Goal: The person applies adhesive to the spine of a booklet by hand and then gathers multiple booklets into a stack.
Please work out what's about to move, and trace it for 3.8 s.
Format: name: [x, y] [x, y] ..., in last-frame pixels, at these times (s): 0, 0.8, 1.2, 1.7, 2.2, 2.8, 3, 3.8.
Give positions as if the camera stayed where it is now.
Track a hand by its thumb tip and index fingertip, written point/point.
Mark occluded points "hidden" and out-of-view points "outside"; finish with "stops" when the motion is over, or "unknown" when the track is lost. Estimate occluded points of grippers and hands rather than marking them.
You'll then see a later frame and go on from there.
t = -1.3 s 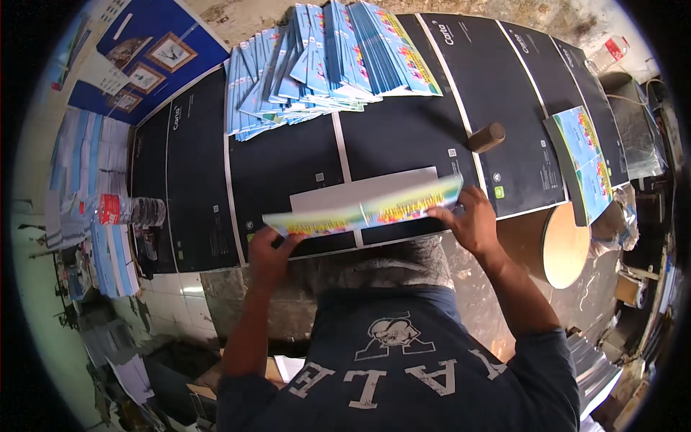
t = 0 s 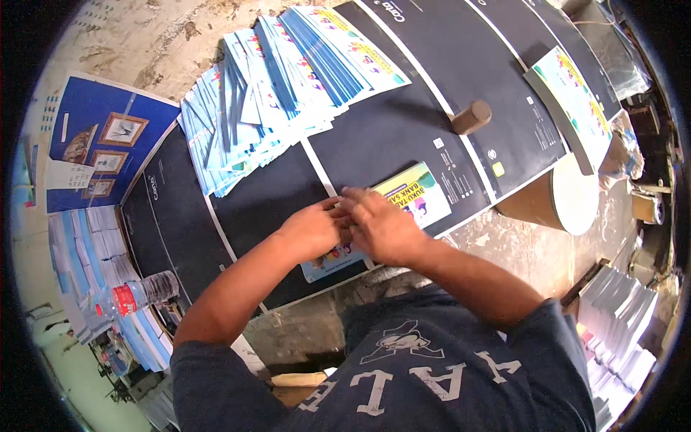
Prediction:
left hand: [334, 243]/[354, 234] [351, 230]/[335, 209] [356, 231]/[342, 209] [346, 229]/[334, 209] [363, 230]/[346, 202] [363, 240]/[344, 209] [357, 237]/[345, 207] [374, 238]/[339, 208]
right hand: [360, 226]/[355, 196] [356, 229]/[354, 198] [364, 231]/[362, 200] [366, 229]/[366, 192] [367, 234]/[365, 181] [371, 252]/[373, 189] [365, 246]/[354, 195] [364, 234]/[352, 203]

